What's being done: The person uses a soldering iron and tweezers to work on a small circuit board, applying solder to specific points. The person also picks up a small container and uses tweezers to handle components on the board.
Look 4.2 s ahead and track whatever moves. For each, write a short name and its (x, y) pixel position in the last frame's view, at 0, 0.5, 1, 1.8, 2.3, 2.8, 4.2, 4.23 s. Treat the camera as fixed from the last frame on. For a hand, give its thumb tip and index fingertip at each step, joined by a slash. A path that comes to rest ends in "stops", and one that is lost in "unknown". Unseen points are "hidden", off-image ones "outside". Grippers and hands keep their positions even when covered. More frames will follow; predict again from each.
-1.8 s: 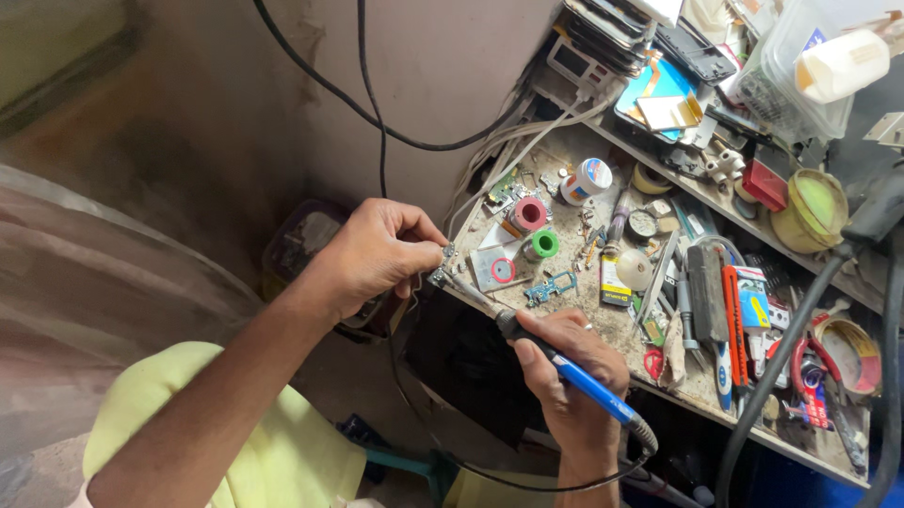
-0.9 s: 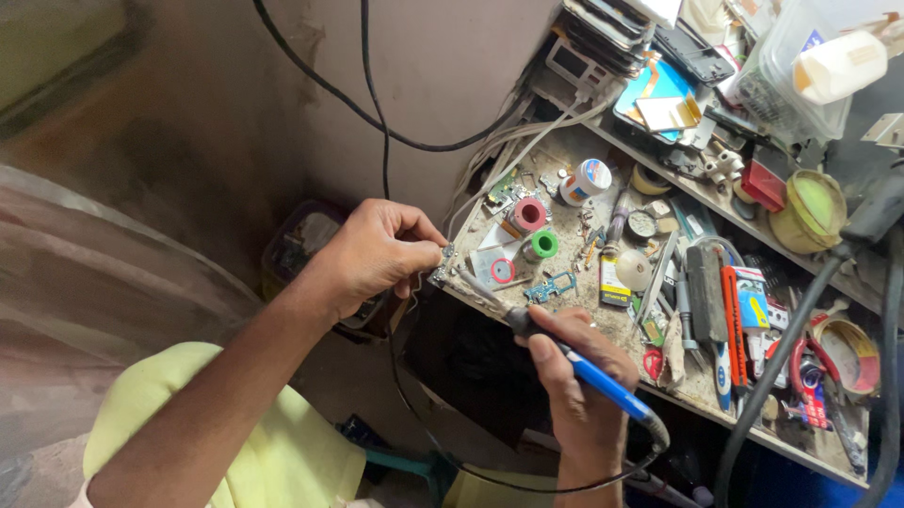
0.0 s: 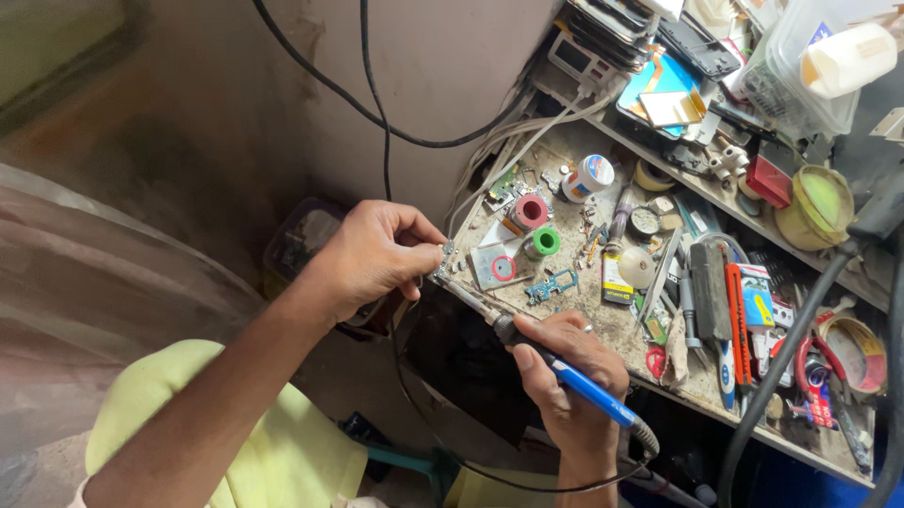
blue-handled soldering iron: (551, 361) (558, 367) (545, 364) (558, 366) (548, 364) (548, 367) (662, 409) (667, 413)
small narrow circuit board: (445, 262) (442, 262) (443, 262) (443, 263) (441, 268) (440, 269) (534, 323) (544, 329)
left hand: (443, 253)/(448, 252) (444, 247)/(446, 254) (444, 247)/(447, 253) (445, 243)/(447, 253) (451, 245)/(445, 254) (449, 247)/(444, 255) (513, 343)/(524, 326) (516, 352)/(530, 336)
right hand: (518, 350)/(523, 317) (525, 354)/(529, 321) (511, 350)/(519, 319) (525, 352)/(530, 319) (516, 353)/(520, 320) (514, 353)/(520, 325) (645, 402)/(666, 361) (647, 405)/(667, 365)

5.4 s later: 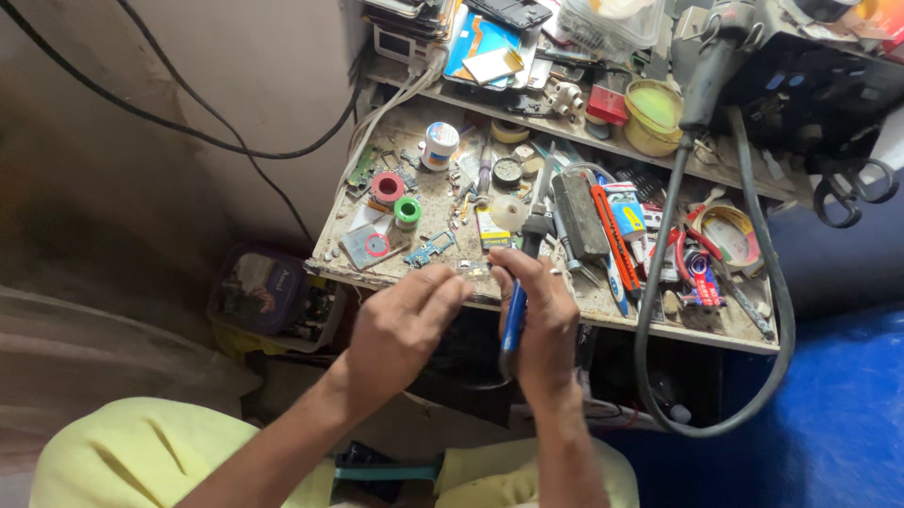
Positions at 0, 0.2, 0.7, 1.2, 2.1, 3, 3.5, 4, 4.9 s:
blue-handled soldering iron: (523, 275) (518, 261) (526, 264) (511, 275) (535, 316) (565, 330) (599, 344) (584, 286) (595, 211)
left hand: (459, 298)/(460, 279) (420, 269)/(414, 258) (443, 284)/(443, 266) (454, 293)/(453, 270) (473, 280)/(468, 240) (421, 294)/(436, 265) (408, 303)/(422, 277) (404, 312)/(415, 285) (410, 315)/(419, 287)
right hand: (498, 272)/(501, 248) (490, 265)/(491, 247) (507, 263)/(507, 245) (489, 273)/(490, 258) (512, 310)/(517, 303) (533, 320)/(547, 303) (574, 349)/(606, 307) (562, 275)/(557, 258) (553, 200)/(563, 191)

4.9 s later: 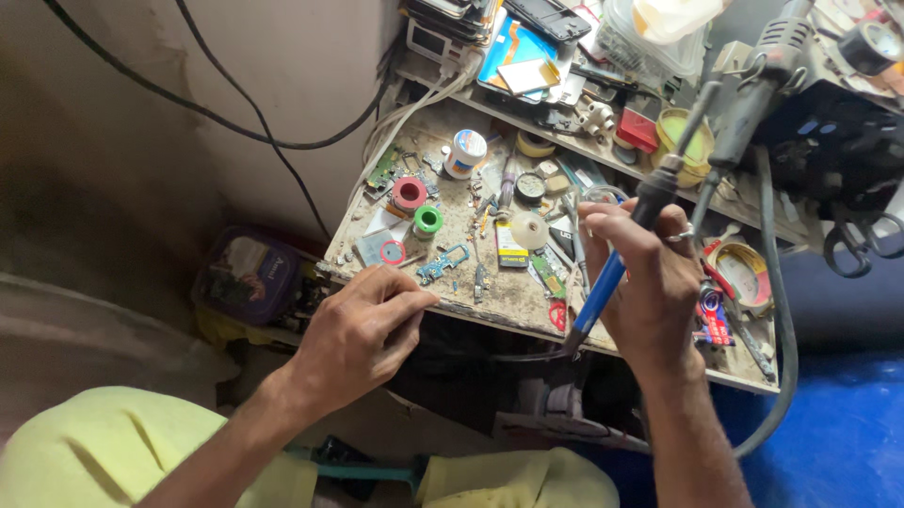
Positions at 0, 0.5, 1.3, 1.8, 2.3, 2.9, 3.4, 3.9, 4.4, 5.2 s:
blue-handled soldering iron: (630, 237) (625, 345) (665, 304) (683, 284) (615, 219) (582, 195) (580, 192) (593, 191) (581, 193) (592, 343)
metal tweezers: (576, 240) (576, 240) (576, 240) (612, 234) (577, 207) (553, 183) (543, 185) (548, 182) (540, 187) (522, 296)
left hand: (420, 326)/(433, 298) (535, 334)/(543, 298) outside unknown
right hand: (583, 221)/(601, 214) (529, 324)/(596, 316) (574, 297)/(615, 293) (622, 264)/(661, 265) (583, 216)/(600, 209) (561, 196)/(570, 190) (559, 195)/(568, 188) (563, 195)/(576, 190) (556, 197)/(567, 191) (546, 320)/(571, 323)

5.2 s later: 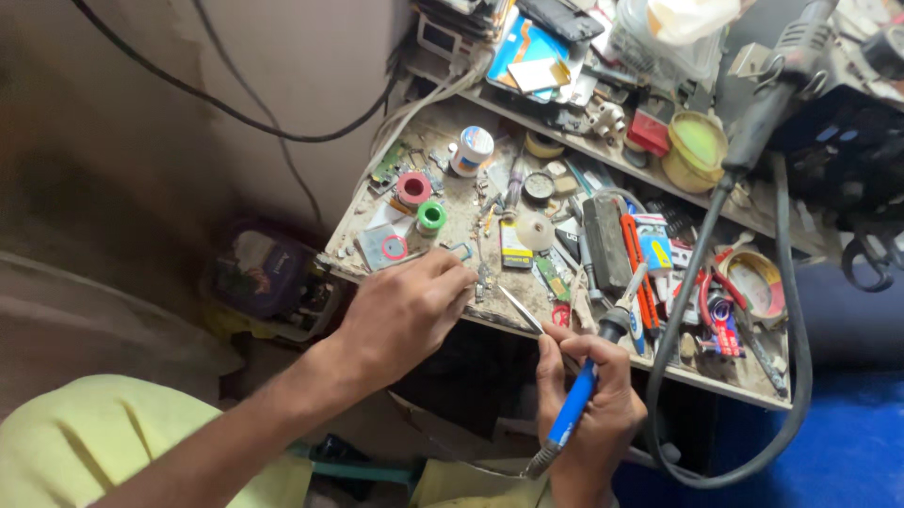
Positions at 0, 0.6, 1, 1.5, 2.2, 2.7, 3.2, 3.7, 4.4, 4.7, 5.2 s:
blue-handled soldering iron: (593, 364) (577, 363) (564, 362) (569, 389) (657, 415) (575, 386) (564, 388) stops
metal tweezers: (523, 312) (508, 316) (503, 313) (519, 322) (419, 268) (435, 283) (427, 286) stops
left hand: (470, 294)/(469, 281) (478, 309)/(478, 289) (477, 309)/(477, 289) (474, 310)/(477, 283) (458, 282)/(455, 264) (463, 296)/(463, 276) stops
right hand: (546, 337)/(572, 342) (531, 346)/(555, 348) (524, 346)/(543, 343) (532, 368)/(544, 364) (662, 468)/(688, 379) (555, 370)/(569, 352) (547, 368)/(555, 353) (546, 364)/(546, 353) (543, 362)/(542, 351) (543, 362)/(542, 350) (549, 363)/(548, 355)

